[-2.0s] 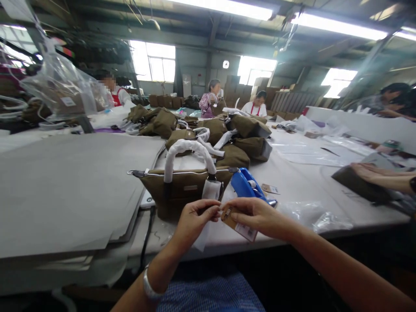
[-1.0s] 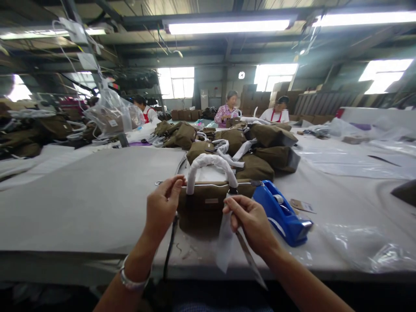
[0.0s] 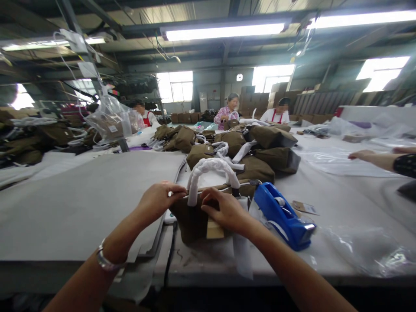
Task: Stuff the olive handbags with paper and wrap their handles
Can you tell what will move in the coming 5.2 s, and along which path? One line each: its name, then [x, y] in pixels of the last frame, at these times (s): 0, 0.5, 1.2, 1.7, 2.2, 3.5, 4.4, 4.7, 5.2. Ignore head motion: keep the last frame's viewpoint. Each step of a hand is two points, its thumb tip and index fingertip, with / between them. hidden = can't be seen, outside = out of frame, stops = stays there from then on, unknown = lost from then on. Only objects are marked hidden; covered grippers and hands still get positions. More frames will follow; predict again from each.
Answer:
brown cardboard hang tag: [215, 228] [215, 208] [216, 217] [217, 224] [203, 216] hidden [197, 220] stops
left hand: [186, 194]/[186, 195] [180, 198]/[181, 198] [197, 207]/[198, 205] [192, 204]/[195, 204] [195, 202]/[194, 201] [199, 212]/[204, 215] [193, 209]/[194, 207] stops
right hand: [205, 208]/[201, 199] [219, 204]/[214, 199] [206, 212]/[204, 210] [206, 206]/[205, 206] [206, 202]/[201, 197] [203, 206]/[197, 199] [199, 206]/[200, 204] [199, 206]/[198, 206] [198, 207]/[197, 208]

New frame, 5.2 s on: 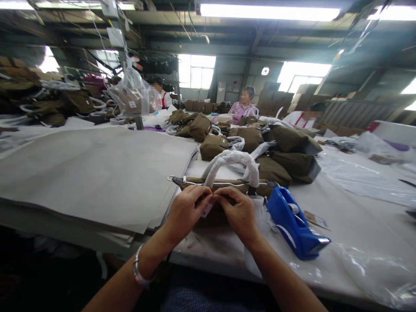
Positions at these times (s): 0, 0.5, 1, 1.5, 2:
olive handbag with wrapped handles: [218, 199] [218, 199] [221, 215] [231, 209] [228, 205]
brown cardboard hang tag: [208, 208] [211, 183] [211, 183] [211, 183] hidden
left hand: [210, 197]/[211, 197] [183, 194]/[176, 186] [200, 190]/[193, 199] [208, 197]/[214, 189] [225, 184]/[226, 173]
right hand: [215, 196]/[214, 196] [273, 194]/[271, 187] [257, 184]/[259, 192] [246, 149]/[244, 138] [230, 173]/[230, 164]

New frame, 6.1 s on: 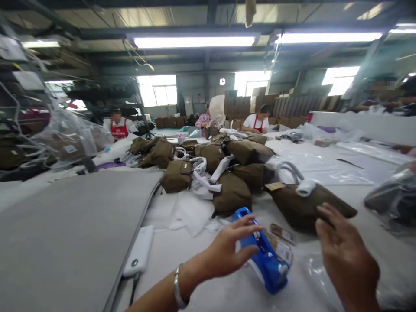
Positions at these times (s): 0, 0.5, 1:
stuffed olive handbag: [177, 176] [177, 176] [169, 172]
left hand: [258, 248]/[262, 225] [192, 222]/[197, 220] unknown

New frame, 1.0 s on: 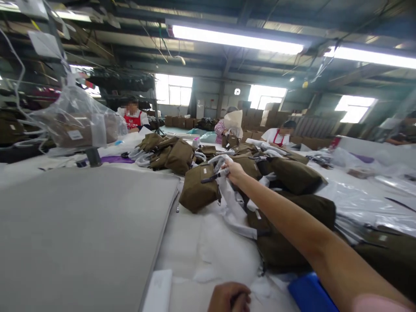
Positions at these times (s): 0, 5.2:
flat unstuffed olive handbag: [209, 153] [204, 168]
right hand: [227, 151]/[224, 162] [211, 162]/[213, 163]

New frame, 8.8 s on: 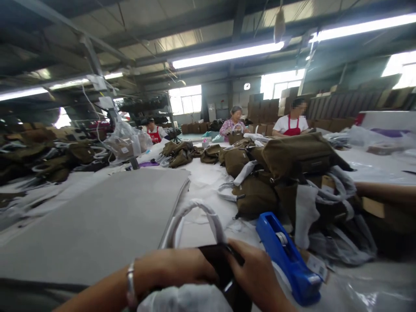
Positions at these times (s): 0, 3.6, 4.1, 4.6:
flat unstuffed olive handbag: [218, 277] hidden [165, 287] [165, 287]

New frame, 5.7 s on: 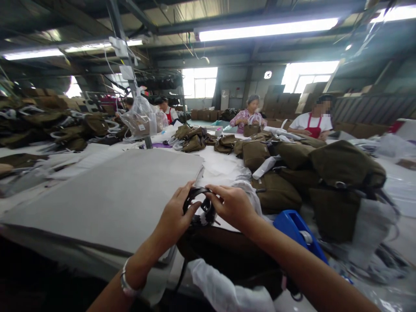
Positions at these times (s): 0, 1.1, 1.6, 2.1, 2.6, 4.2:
coiled black strap: [199, 206] [203, 214] [206, 216] [211, 210] [211, 216] hidden
left hand: [195, 199]/[194, 183] [194, 198]/[197, 193] [194, 204]/[194, 201] [198, 212]/[197, 205] [195, 220]/[196, 211] unknown
right hand: [208, 195]/[205, 190] [209, 196]/[204, 193] [215, 198]/[206, 192] [222, 194]/[214, 187] [225, 198]/[218, 191] unknown

